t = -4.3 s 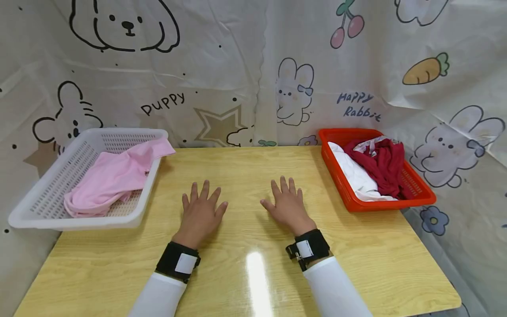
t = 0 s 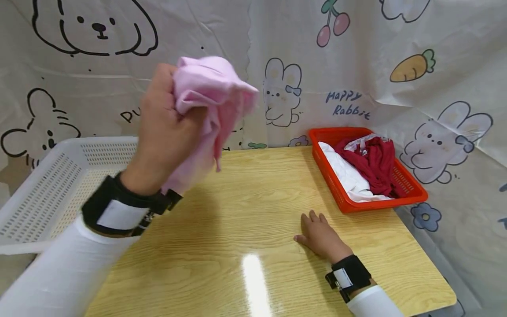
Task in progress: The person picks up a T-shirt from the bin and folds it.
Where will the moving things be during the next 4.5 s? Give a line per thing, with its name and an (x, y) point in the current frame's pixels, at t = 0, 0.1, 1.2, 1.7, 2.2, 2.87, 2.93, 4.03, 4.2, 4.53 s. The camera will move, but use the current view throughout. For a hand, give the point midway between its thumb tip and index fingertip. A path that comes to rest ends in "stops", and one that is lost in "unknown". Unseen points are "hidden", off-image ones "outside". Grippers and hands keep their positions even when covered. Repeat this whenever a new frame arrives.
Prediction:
pink T-shirt: (208, 114) (241, 141) (250, 240) (250, 229) (251, 233) (238, 235) (238, 235) (250, 234) stops
left hand: (193, 102) (225, 134) (215, 248) (195, 247) (189, 251) (199, 254) (199, 254) (161, 265) (164, 262) (154, 263)
right hand: (293, 225) (292, 224) (267, 221) (294, 213) (280, 197) (217, 191) (217, 194) (300, 169) (306, 167) (321, 156)

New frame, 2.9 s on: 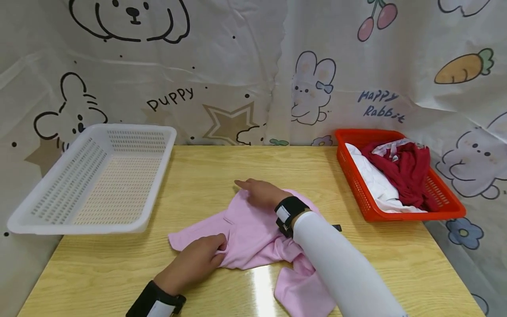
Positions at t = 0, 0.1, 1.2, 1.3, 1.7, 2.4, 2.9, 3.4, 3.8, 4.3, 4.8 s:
pink T-shirt: (258, 234) (258, 235) (273, 236) (275, 234) (278, 235) (256, 222) (257, 215) (257, 213) (256, 194) (258, 185) (257, 183)
left hand: (219, 250) (219, 251) (182, 259) (185, 256) (176, 257) (182, 157) (194, 152) (206, 235) (197, 223) (197, 192) (209, 209)
right hand: (237, 188) (237, 190) (328, 171) (335, 170) (353, 160) (330, 149) (315, 145) unknown

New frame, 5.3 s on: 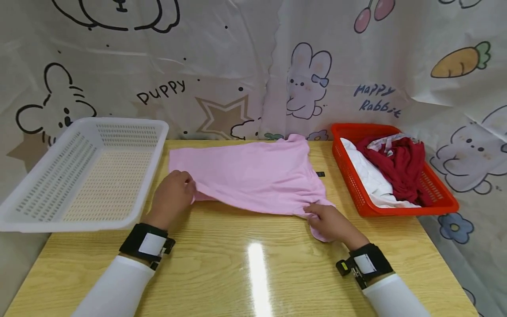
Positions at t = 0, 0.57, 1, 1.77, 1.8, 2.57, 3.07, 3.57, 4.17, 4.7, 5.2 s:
pink T-shirt: (252, 178) (248, 182) (247, 176) (241, 205) (241, 205) (250, 199) (253, 201) (253, 202) (249, 204) (249, 201) (245, 200)
left hand: (190, 183) (201, 215) (189, 201) (189, 249) (190, 246) (203, 216) (201, 231) (181, 253) (167, 240) (174, 200) (193, 233)
right hand: (299, 212) (295, 228) (298, 213) (298, 243) (298, 243) (296, 203) (307, 209) (317, 256) (322, 229) (306, 177) (312, 221)

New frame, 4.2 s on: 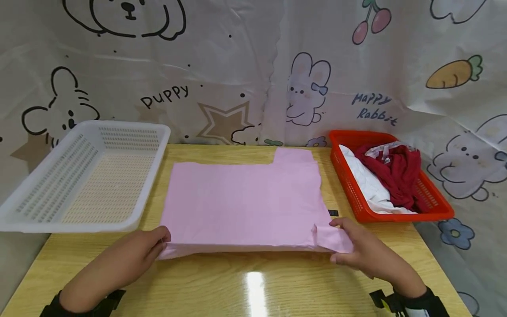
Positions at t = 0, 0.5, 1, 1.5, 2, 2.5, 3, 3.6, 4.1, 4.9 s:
pink T-shirt: (250, 207) (249, 205) (245, 203) (246, 205) (245, 206) (245, 206) (246, 205) (247, 206) (252, 225) (250, 224)
left hand: (168, 241) (175, 202) (193, 235) (189, 238) (190, 235) (196, 213) (178, 212) (198, 182) (192, 187) (184, 180)
right hand: (322, 233) (305, 182) (311, 225) (343, 215) (340, 219) (296, 191) (296, 183) (291, 178) (294, 180) (296, 175)

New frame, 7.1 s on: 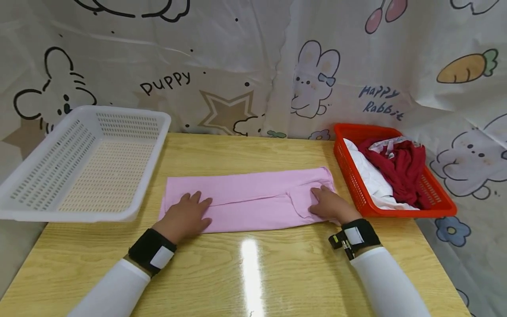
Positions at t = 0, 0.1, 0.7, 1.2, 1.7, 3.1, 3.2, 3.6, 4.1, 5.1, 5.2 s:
pink T-shirt: (250, 202) (250, 204) (252, 222) (246, 217) (244, 186) (241, 193) (240, 192) (240, 190) (239, 194) (246, 236) (247, 236)
left hand: (205, 209) (201, 215) (229, 257) (266, 238) (253, 196) (216, 187) (210, 182) (209, 206) (215, 232) (213, 203) (214, 207)
right hand: (303, 195) (302, 193) (276, 186) (242, 188) (252, 230) (261, 190) (260, 186) (262, 205) (262, 234) (265, 200) (267, 203)

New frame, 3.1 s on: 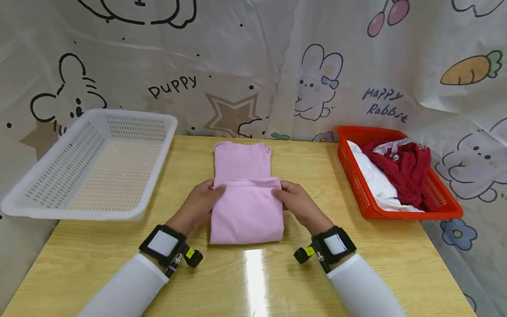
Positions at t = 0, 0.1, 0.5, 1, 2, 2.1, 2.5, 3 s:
pink T-shirt: (246, 194) (244, 192) (244, 191) (243, 194) (251, 236) (251, 236) (252, 234) hidden
left hand: (221, 188) (215, 182) (214, 206) (220, 231) (218, 203) (219, 208) (232, 231) unknown
right hand: (265, 191) (264, 187) (266, 205) (266, 234) (269, 201) (271, 204) (266, 236) unknown

